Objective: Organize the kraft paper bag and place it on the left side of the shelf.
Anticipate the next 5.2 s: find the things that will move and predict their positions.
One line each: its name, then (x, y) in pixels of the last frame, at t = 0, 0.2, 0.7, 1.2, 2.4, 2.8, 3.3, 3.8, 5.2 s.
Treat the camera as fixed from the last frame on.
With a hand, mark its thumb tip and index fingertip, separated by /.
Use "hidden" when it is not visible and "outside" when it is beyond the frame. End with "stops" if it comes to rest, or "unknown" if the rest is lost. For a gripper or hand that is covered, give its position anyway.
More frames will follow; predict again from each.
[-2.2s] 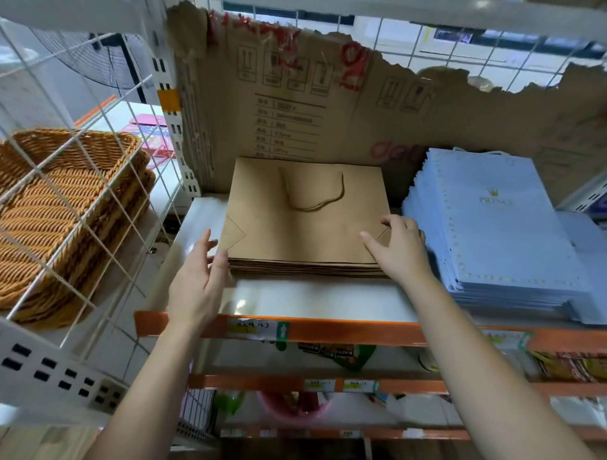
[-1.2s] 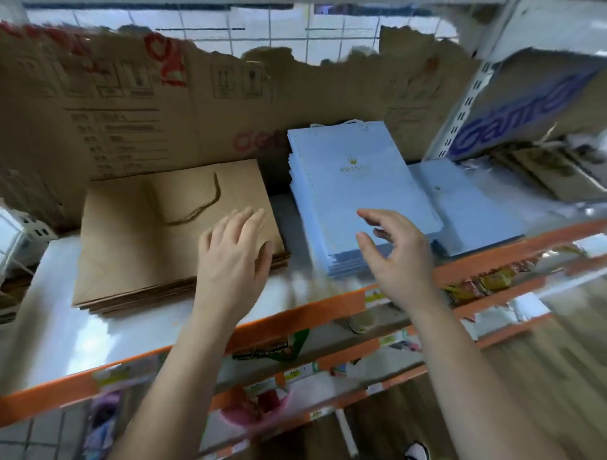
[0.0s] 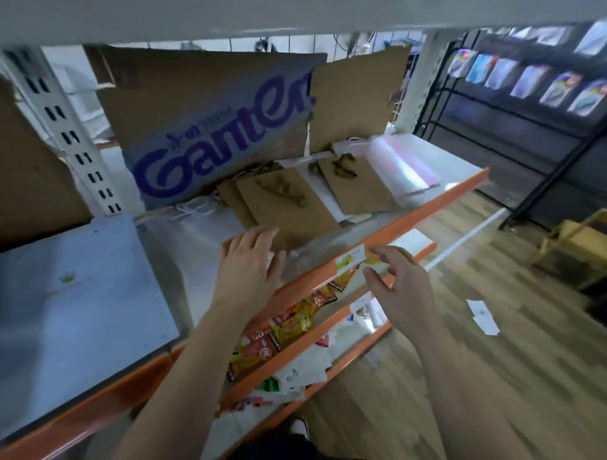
small kraft paper bag: (286, 207) (286, 207) (286, 207) (286, 207) (286, 207) (286, 207) (293, 207) (315, 193) (241, 225)
small kraft paper bag: (233, 199) (233, 199) (233, 199) (233, 199) (233, 199) (233, 199) (262, 198) (280, 186) (159, 254)
translucent white tote bag: (190, 261) (190, 261) (190, 261) (190, 261) (220, 254) (251, 238) (244, 207) (244, 207) hidden
left hand: (281, 251)/(272, 236) (299, 225)/(292, 212) (312, 213)/(297, 200) (248, 254)/(224, 245) (230, 239)/(183, 229) (253, 228)/(218, 212) (272, 217)/(257, 223) (271, 204)/(266, 208) (128, 276)/(114, 275)
right hand: (367, 269)/(367, 248) (381, 237)/(380, 221) (371, 203)/(364, 192) (290, 222)/(300, 189) (314, 201)/(317, 186) (326, 205)/(333, 185) (318, 209)/(321, 185) (344, 187)/(341, 192) (263, 207)/(266, 207)

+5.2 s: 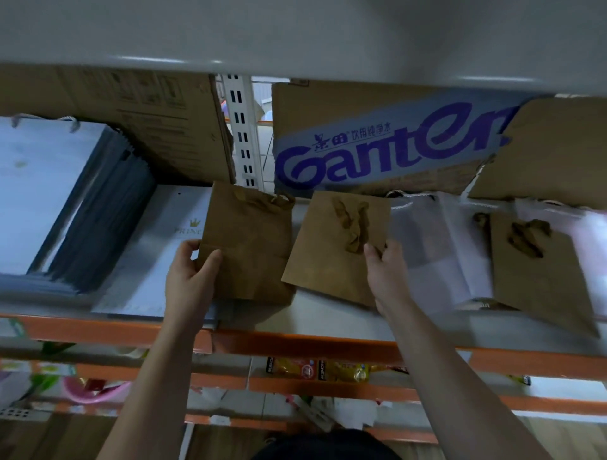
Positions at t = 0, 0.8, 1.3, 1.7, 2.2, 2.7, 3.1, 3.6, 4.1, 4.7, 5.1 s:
small kraft paper bag: (340, 247) (392, 248) (313, 250) (302, 253) (300, 250) (300, 250) (300, 250) (300, 250) (300, 250) (300, 250) hidden
small kraft paper bag: (249, 243) (311, 252) (271, 288) hidden hidden hidden hidden hidden hidden hidden hidden
small kraft paper bag: (539, 271) (539, 271) (539, 271) (539, 271) (539, 271) (565, 272) (557, 273) (597, 273) (588, 283) (584, 276) (472, 252)
translucent white tote bag: hidden hidden hidden hidden hidden hidden (402, 280) (424, 283) (459, 281) (445, 256) (345, 245)
left hand: (219, 248)/(213, 242) (290, 257)/(273, 247) (236, 258)/(228, 249) (243, 262)/(236, 253) (348, 266)/(343, 250) (465, 288)/(445, 273) (423, 266)/(386, 244) (439, 282)/(403, 260) (458, 258)/(447, 253) (427, 249)/(418, 234) (296, 248)/(309, 244)
right hand: (370, 241)/(374, 242) (421, 240)/(420, 241) (328, 254)/(339, 238) (320, 260)/(336, 242) (454, 254)/(453, 246) (548, 292)/(590, 295) (556, 294)/(597, 286) outside outside outside (513, 258)/(514, 255)

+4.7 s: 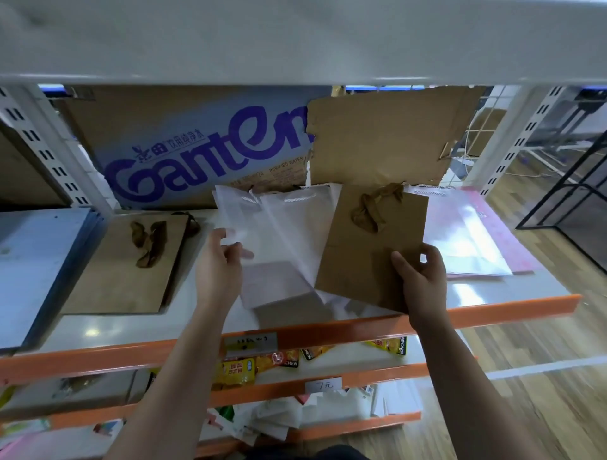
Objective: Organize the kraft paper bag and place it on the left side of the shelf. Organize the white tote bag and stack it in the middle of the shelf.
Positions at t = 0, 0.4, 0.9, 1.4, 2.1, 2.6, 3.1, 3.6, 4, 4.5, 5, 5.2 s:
small kraft paper bag: (374, 248) (284, 240) (158, 252) (137, 257) (114, 259) stops
translucent white tote bag: (261, 247) (144, 250) outside outside (160, 266) (226, 259) (232, 257) (220, 260) stops
translucent white tote bag: (292, 301) (292, 301) (292, 301) (292, 301) (292, 301) (292, 301) (292, 301) (292, 301) (292, 301) (344, 257) (346, 256) (338, 255)
translucent white tote bag: (305, 232) (305, 232) (305, 232) (305, 232) (305, 232) (305, 232) (305, 232) (305, 232) (305, 232) (333, 238) (337, 239) (341, 236)
left hand: (234, 243)/(230, 229) (78, 259)/(83, 253) outside outside (103, 258)/(105, 251) (172, 252)/(171, 247) (208, 259)/(177, 227) (249, 250)/(253, 247) (296, 252)/(280, 244) (323, 238)/(326, 246) (320, 238)/(330, 237) (321, 231)/(320, 229)
right hand: (392, 252)/(405, 247) (305, 239)/(313, 237) (170, 252)/(187, 239) (141, 259)/(169, 240) (272, 248)/(267, 242) (298, 278)/(304, 261) (301, 269)/(305, 260) (334, 257)/(328, 249) (382, 260)/(374, 253) (404, 250)/(395, 244) stops

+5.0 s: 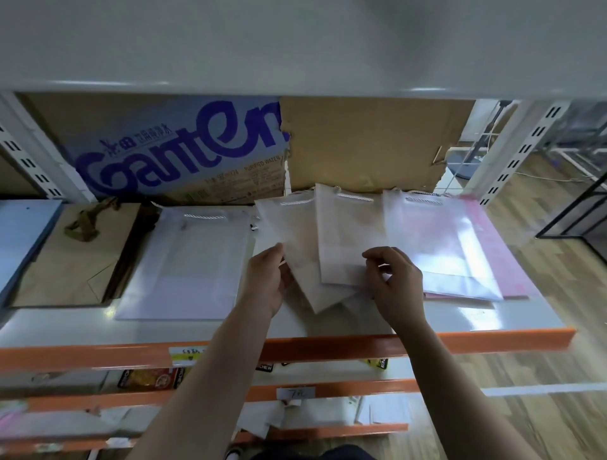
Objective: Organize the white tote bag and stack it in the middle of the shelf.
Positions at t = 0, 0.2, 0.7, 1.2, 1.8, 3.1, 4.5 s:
translucent white tote bag: (308, 267) (298, 266) (252, 253) (203, 246) (174, 257) (178, 307) hidden
translucent white tote bag: (302, 248) (304, 245) (292, 241) (271, 244) (268, 249) (207, 252) (189, 253)
left hand: (285, 246)/(296, 245) (284, 239)/(284, 236) (261, 235)/(233, 212) (229, 250)/(196, 208) (173, 244)/(149, 209) (109, 272)/(109, 255) (347, 276)/(308, 234)
right hand: (374, 262)/(365, 257) (375, 260)/(364, 255) (355, 250)/(345, 245) (332, 251)/(327, 243) (307, 244)/(306, 244) (218, 249)/(242, 223) (428, 276)/(472, 275)

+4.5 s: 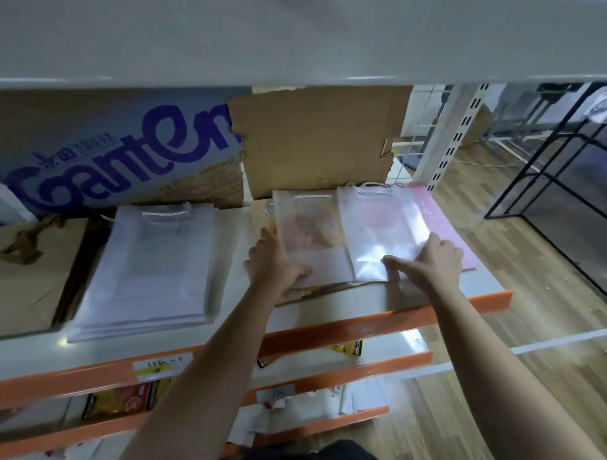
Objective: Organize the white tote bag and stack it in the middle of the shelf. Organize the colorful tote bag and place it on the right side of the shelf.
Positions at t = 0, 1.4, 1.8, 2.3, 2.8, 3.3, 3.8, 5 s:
translucent white tote bag: (311, 237) (234, 247) (244, 253) (145, 264) (111, 262) hidden hidden hidden
translucent white tote bag: (384, 232) (330, 226) (332, 224) (247, 218) (185, 236) (150, 263) stops
cartoon girl gift bag: (302, 242) (302, 242) (302, 242) (302, 242) (302, 242) (302, 242) (302, 242) (287, 256)
left hand: (312, 269)/(271, 232) (191, 254)/(188, 252) (205, 248)/(206, 251) (104, 275)/(86, 285) (91, 274)/(83, 277) (53, 289)/(57, 273) (75, 293)/(79, 272) (255, 276)/(239, 270)
right hand: (386, 260)/(425, 254) (359, 242)/(362, 248) (364, 240)/(366, 247) (280, 228)/(281, 237) (228, 243)/(223, 246) (179, 265)/(195, 250) (183, 267)/(202, 256) (326, 250)/(346, 225)

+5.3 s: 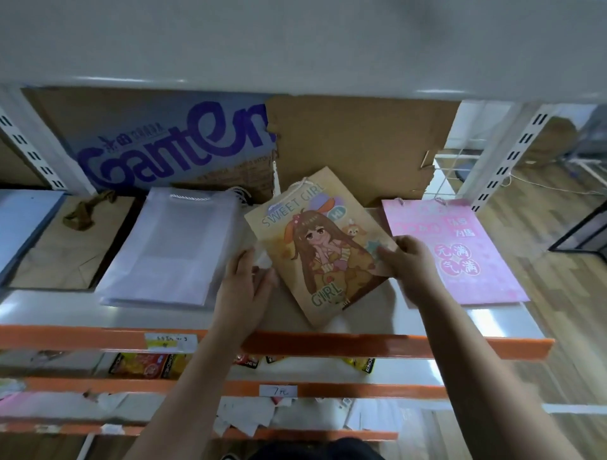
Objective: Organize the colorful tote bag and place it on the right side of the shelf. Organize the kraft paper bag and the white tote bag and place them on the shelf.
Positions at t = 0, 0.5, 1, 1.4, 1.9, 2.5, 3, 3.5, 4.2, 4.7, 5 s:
pink printed gift bag: (451, 250) (451, 250) (436, 255) (435, 250) (406, 233) (318, 246) (317, 245) (292, 257) hidden hidden hidden
left hand: (272, 268)/(256, 248) (296, 260)/(290, 234) (281, 253)/(283, 245) (284, 251)/(278, 243) (283, 252)/(277, 246) (261, 268)/(259, 258) (265, 274)/(260, 262) (95, 336)/(99, 314) outside outside outside
right hand: (379, 249)/(381, 249) (439, 254)/(457, 248) (439, 272)/(483, 278) (468, 260)/(490, 266) (453, 246)/(454, 252) (366, 250)/(381, 237) (350, 259)/(356, 253) (192, 324)/(186, 310) outside outside outside

